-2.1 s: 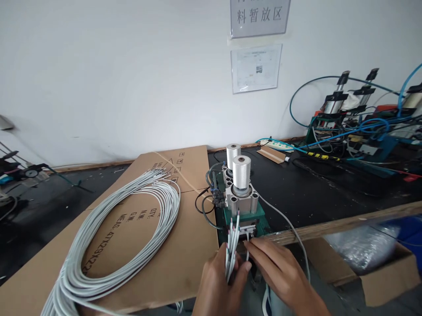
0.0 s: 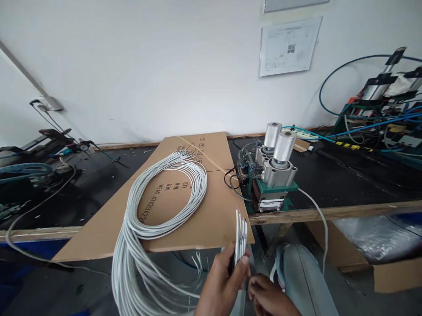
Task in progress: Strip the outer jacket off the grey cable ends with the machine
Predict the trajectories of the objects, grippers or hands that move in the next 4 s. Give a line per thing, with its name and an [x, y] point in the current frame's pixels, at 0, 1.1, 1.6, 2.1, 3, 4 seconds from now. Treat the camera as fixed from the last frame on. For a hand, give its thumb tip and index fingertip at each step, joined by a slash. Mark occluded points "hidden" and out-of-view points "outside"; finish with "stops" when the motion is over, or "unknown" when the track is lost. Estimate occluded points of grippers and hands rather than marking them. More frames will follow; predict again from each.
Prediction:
bundle of grey cables: [240, 244] [236, 239] [236, 242] [239, 248] [236, 246] [238, 256]
single grey cable: hidden [252, 264] [248, 269] [252, 272] [259, 276] [258, 286]
left hand: [247, 256]/[251, 257] [250, 247]/[249, 253] [250, 250]/[248, 254] [253, 260]/[253, 264] [257, 262]/[256, 270] [254, 276]/[250, 279]
right hand: [244, 279]/[247, 293] [252, 264]/[253, 281] [230, 267]/[231, 272] [232, 274]/[231, 284] [258, 273]/[262, 298] [258, 282]/[265, 309]

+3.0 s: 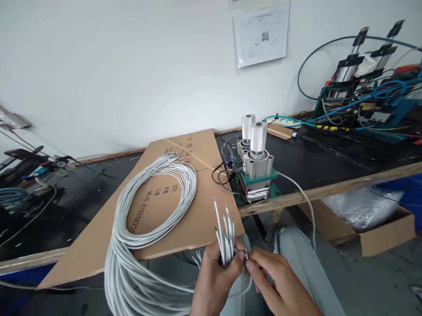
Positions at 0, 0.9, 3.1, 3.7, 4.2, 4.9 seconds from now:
bundle of grey cables: [226, 241] [228, 249] [228, 244] [224, 242] [231, 240] [246, 227]
single grey cable: [249, 265] [249, 274] [249, 276] [251, 275] [252, 275] [260, 215]
left hand: [246, 252]/[245, 259] [244, 265]/[240, 269] [249, 259]/[239, 264] [243, 257]/[236, 258] [250, 252]/[243, 260] [250, 234]/[253, 239]
right hand: [247, 262]/[253, 284] [248, 271]/[256, 294] [246, 269]/[247, 293] unknown

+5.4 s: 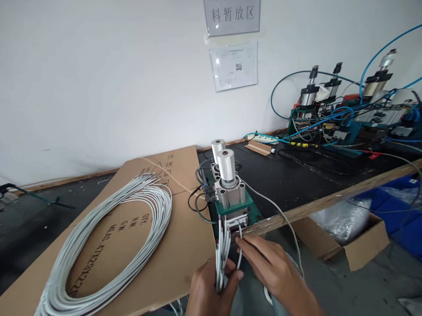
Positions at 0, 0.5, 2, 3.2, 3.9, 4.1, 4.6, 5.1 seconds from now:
bundle of grey cables: [222, 259] [222, 246] [223, 245] [178, 291] [192, 287] [189, 285] [191, 286] [167, 299]
single grey cable: hidden hidden hidden hidden hidden hidden [201, 266] outside
left hand: [235, 270]/[232, 277] [236, 258]/[231, 266] [236, 257]/[231, 268] [190, 308]/[199, 297] outside outside outside outside
right hand: [250, 252]/[235, 241] [250, 240]/[236, 232] [247, 240]/[237, 232] unknown

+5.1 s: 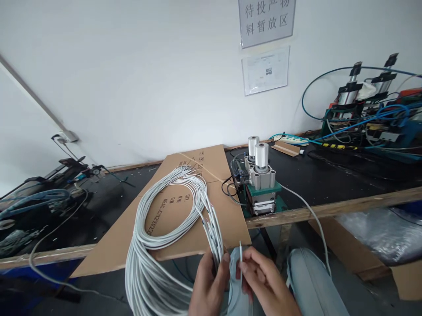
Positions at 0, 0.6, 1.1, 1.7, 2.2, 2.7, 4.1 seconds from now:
bundle of grey cables: [215, 241] [223, 253] [224, 275] [220, 283] [224, 281] [231, 279] [234, 253]
single grey cable: [241, 258] [244, 289] outside outside outside outside [256, 287]
left hand: [231, 252]/[232, 261] [240, 274]/[242, 284] [239, 303]/[242, 313] outside outside outside [253, 273]/[248, 290]
right hand: [242, 261]/[239, 273] [244, 293]/[248, 307] outside outside outside outside [259, 281]/[251, 298]

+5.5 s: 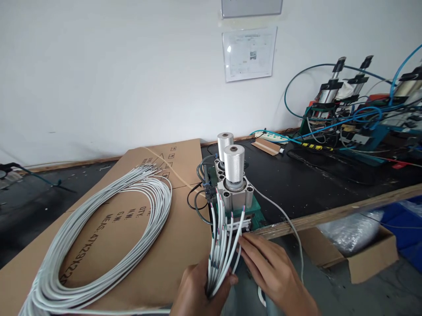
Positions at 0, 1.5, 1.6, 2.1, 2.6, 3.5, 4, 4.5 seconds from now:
bundle of grey cables: [221, 255] hidden [187, 286] [166, 313] outside outside [169, 307] [185, 308]
single grey cable: [239, 249] [235, 290] [234, 295] outside outside outside outside hidden
right hand: [249, 251]/[238, 240] outside/[231, 303] outside/[228, 308] outside outside outside outside unknown

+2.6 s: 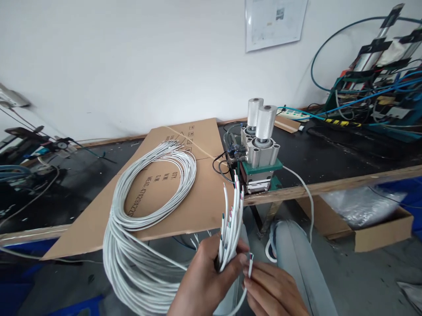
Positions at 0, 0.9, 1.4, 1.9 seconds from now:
bundle of grey cables: [230, 233] [226, 237] [211, 224] [221, 228]
single grey cable: [250, 269] [244, 272] [235, 252] hidden
left hand: [244, 255]/[247, 257] [243, 259]/[240, 263] [226, 244]/[229, 246] [233, 248]/[232, 254]
right hand: [256, 288]/[244, 285] [250, 291]/[236, 287] [240, 259]/[232, 253] unknown

